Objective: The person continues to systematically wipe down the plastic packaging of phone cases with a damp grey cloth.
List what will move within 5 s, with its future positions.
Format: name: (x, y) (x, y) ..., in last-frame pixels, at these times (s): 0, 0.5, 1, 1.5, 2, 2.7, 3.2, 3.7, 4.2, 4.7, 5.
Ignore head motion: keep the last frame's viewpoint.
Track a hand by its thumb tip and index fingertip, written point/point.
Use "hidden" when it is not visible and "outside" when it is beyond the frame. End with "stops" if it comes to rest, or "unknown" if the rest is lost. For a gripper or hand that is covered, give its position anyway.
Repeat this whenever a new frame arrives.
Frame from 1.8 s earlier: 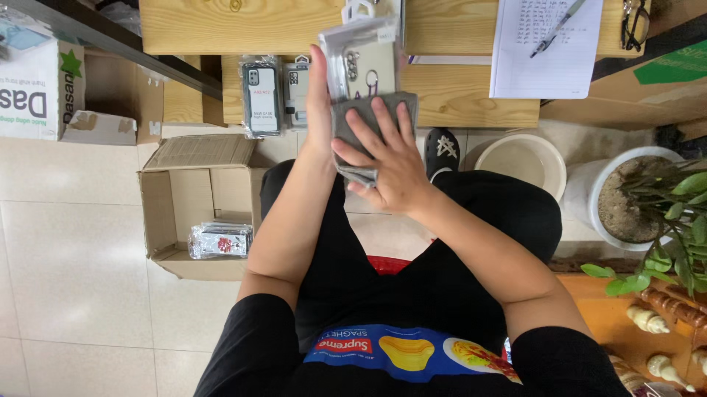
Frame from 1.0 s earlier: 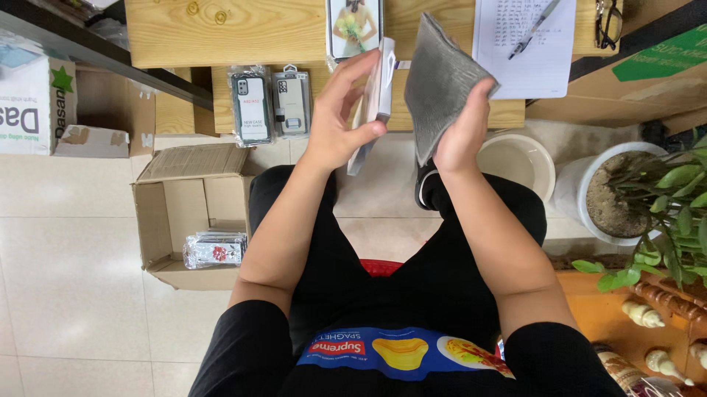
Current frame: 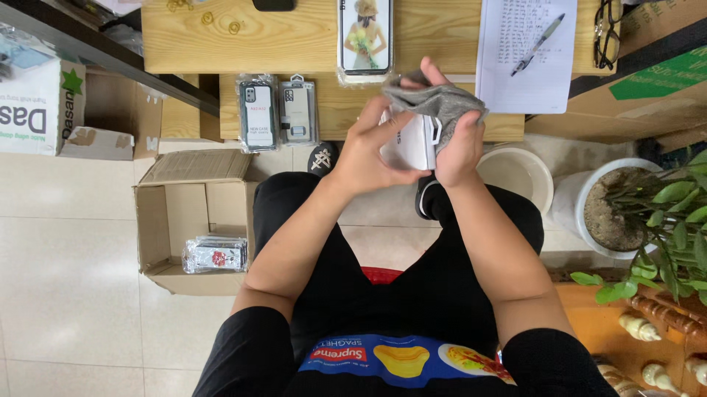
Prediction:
grey cloth: (440, 106) (438, 109) (416, 127) (438, 106) (414, 116) (419, 127) (390, 109) (391, 118) (438, 92) (425, 108) (423, 108)
cream phone case in clear IRIS box: (407, 141) (389, 112) (367, 98) (385, 109) (365, 94) (358, 73) (329, 85) (334, 88) (377, 103) (374, 99) (375, 108)
left hand: (428, 173)/(415, 113) (423, 142)/(406, 89) (397, 123)/(358, 68) (420, 142)/(404, 82) (396, 120)/(362, 66) (383, 97)/(336, 40) (370, 89)/(340, 52) (371, 90)/(340, 52) (420, 133)/(389, 70) (408, 130)/(368, 61) (404, 138)/(370, 69)
right hand: (474, 116)/(430, 70) (461, 121)/(439, 70) (439, 126)/(411, 91) (468, 102)/(429, 71) (431, 122)/(406, 97) (442, 125)/(411, 95) (384, 132)/(385, 98) (394, 141)/(385, 109) (463, 82)/(417, 56) (445, 99)/(407, 74) (438, 108)/(413, 90)

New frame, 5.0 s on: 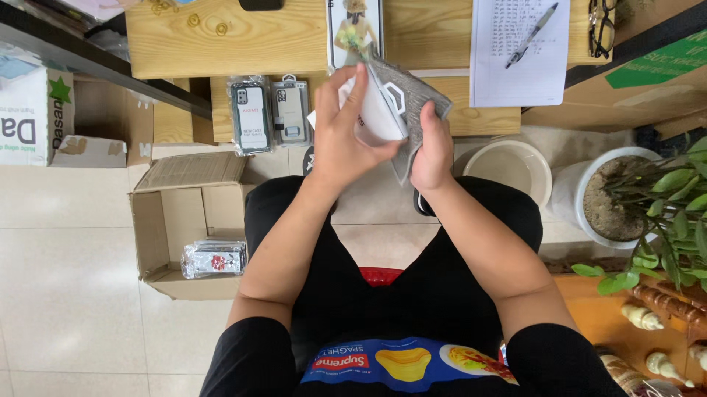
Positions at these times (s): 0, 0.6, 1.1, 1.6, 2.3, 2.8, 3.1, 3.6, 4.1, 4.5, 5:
grey cloth: (416, 108) (404, 120) (433, 102) (423, 119) (411, 122) (449, 105) (427, 105) (429, 100) (438, 105) (426, 106) (417, 125)
cream phone case in clear IRIS box: (367, 110) (347, 92) (402, 129) (360, 98) (341, 102) (373, 114) (356, 107) (368, 109) (364, 111) (367, 110) (346, 94)
left hand: (398, 139)/(360, 71) (387, 110)/(309, 57) (408, 167)/(408, 81) (398, 137)/(364, 68) (381, 118)/(347, 67) (427, 146)/(389, 82) (404, 127)/(373, 73) (412, 141)/(380, 77) (412, 150)/(382, 79) (412, 155)/(384, 80) (392, 129)/(344, 61)
right hand: (432, 108)/(406, 90) (421, 129)/(408, 108) (451, 115)/(438, 95) (447, 121)/(420, 100) (423, 122)/(397, 91) (475, 98)/(429, 61) (424, 113)/(420, 75) (439, 104)/(418, 68) (468, 91)/(427, 63) (437, 110)/(415, 79) (440, 128)/(425, 106)

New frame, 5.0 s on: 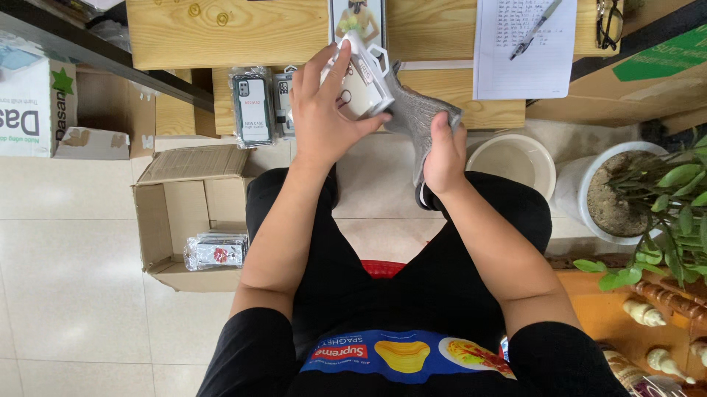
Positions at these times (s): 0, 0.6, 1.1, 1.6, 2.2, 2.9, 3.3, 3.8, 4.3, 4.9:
grey cloth: (420, 116) (444, 126) (437, 126) (465, 82) (356, 151) (395, 94) (396, 98) (330, 168) (417, 107) (375, 144)
cream phone case in clear IRIS box: (348, 84) (393, 140) (387, 150) (388, 138) (344, 111) (372, 130) (383, 153) (320, 103) (336, 106) (311, 88)
left hand: (394, 121)/(346, 50) (403, 163)/(407, 82) (399, 158)/(407, 78) (364, 114)/(398, 73) (296, 75)/(352, 63) (343, 87)/(395, 89) (369, 106)/(405, 88) (265, 69)/(332, 47) (284, 65)/(340, 53) (253, 56)/(305, 36)
right hand: (442, 119)/(427, 97) (465, 146)/(427, 120) (448, 141)/(424, 116) (481, 101)/(467, 61) (338, 203)/(317, 171) (384, 158)/(380, 107) (377, 160)/(375, 105) (326, 226)/(301, 193) (457, 118)/(422, 89) (386, 170)/(367, 130)

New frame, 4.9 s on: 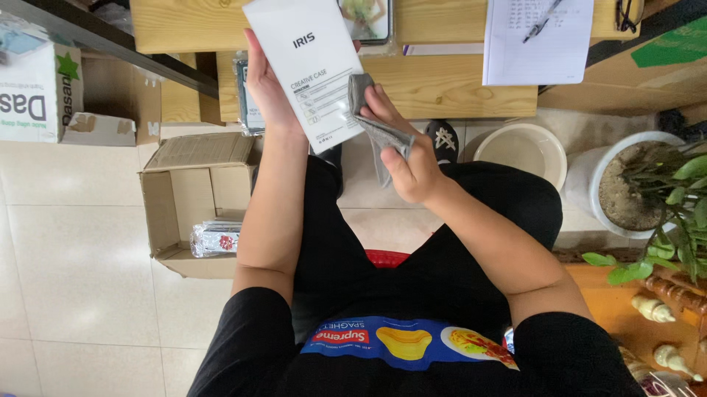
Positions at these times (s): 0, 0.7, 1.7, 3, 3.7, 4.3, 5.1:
grey cloth: (376, 127) (434, 75) (362, 115) (347, 156) (447, 69) (435, 82) (431, 94)
cream phone case in clear IRIS box: (309, 68) (370, 102) (286, 68) (311, 75) (410, 120) (383, 104) (330, 44)
left hand: (250, 35)/(303, 12) (335, 63)/(391, 65) (224, 48)/(283, 19) (280, 47)/(292, 20) (423, 104)/(399, 62) (360, 71)/(358, 51) (343, 84)/(350, 34)
right hand: (386, 154)/(367, 113) (451, 106)/(425, 40) (362, 154)/(347, 127) (349, 181)/(337, 138) (478, 82)/(444, 50) (446, 107)/(430, 51) (463, 90)/(438, 56)

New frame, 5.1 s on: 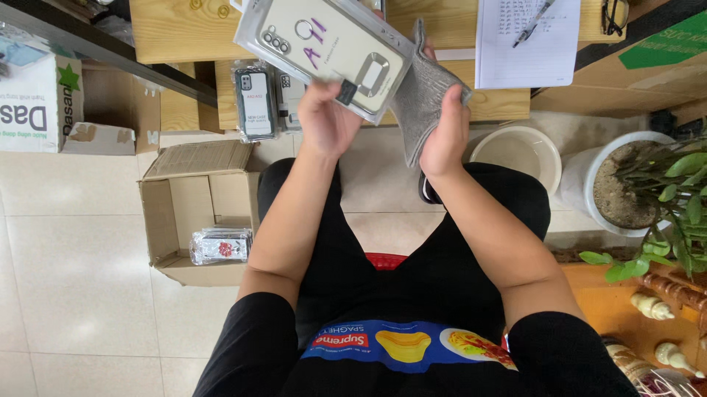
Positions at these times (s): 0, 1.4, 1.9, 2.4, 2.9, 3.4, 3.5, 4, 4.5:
grey cloth: (425, 97) (434, 86) (431, 15) (435, 17) (435, 17) (435, 17) (435, 17) (435, 17) hidden
cream phone case in clear IRIS box: (326, 50) (289, 42) (334, 35) outside outside (369, 111) (365, 133) (329, 283) (298, 318)
stack of plastic-wrapped phone cases: (354, 11) (354, 11) (354, 11) (354, 11) (343, 9) (346, 135) (342, 169) (299, 339) outside
left hand: (339, 88)/(345, 41) (311, 74)/(310, 60) (314, 45)/(318, 25) outside (328, 6)/(340, 12) (354, 127)/(344, 115) (353, 151)/(340, 125) (328, 297)/(279, 228) (291, 297)/(325, 279)
right hand: (455, 92)/(431, 60) (469, 63)/(449, 64) (464, 8)/(442, 6) (435, 22)/(427, 21) (380, 28)/(375, 33) (387, 137)/(386, 132) (381, 165)/(378, 151) (339, 290)/(347, 235) (351, 365)/(359, 315)

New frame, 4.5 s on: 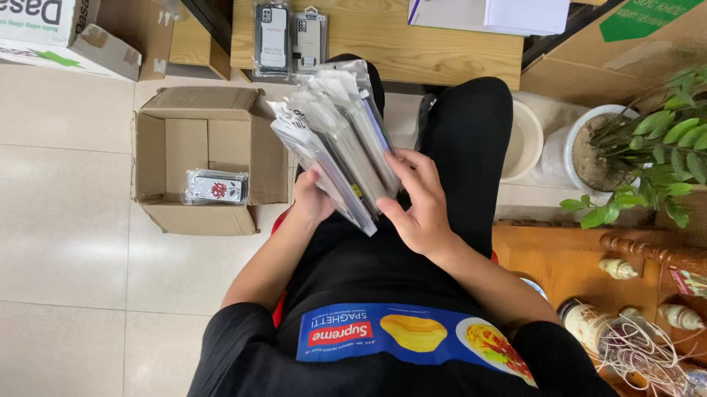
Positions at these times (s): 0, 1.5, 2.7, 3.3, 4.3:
cream phone case in clear IRIS box: (323, 179) (321, 230) (312, 238) (316, 235) (323, 237)
stack of plastic-wrapped phone cases: (349, 138) (361, 303) (352, 314) (357, 304) (361, 315)
left hand: (312, 173)/(345, 163) (320, 211)/(345, 212) (313, 213)/(350, 200) (311, 220)/(346, 216) (315, 220)/(352, 214)
right hand: (378, 204)/(389, 157) (414, 257)/(389, 247) (383, 285)/(392, 261) (406, 264)/(376, 264) (372, 280)/(388, 264)

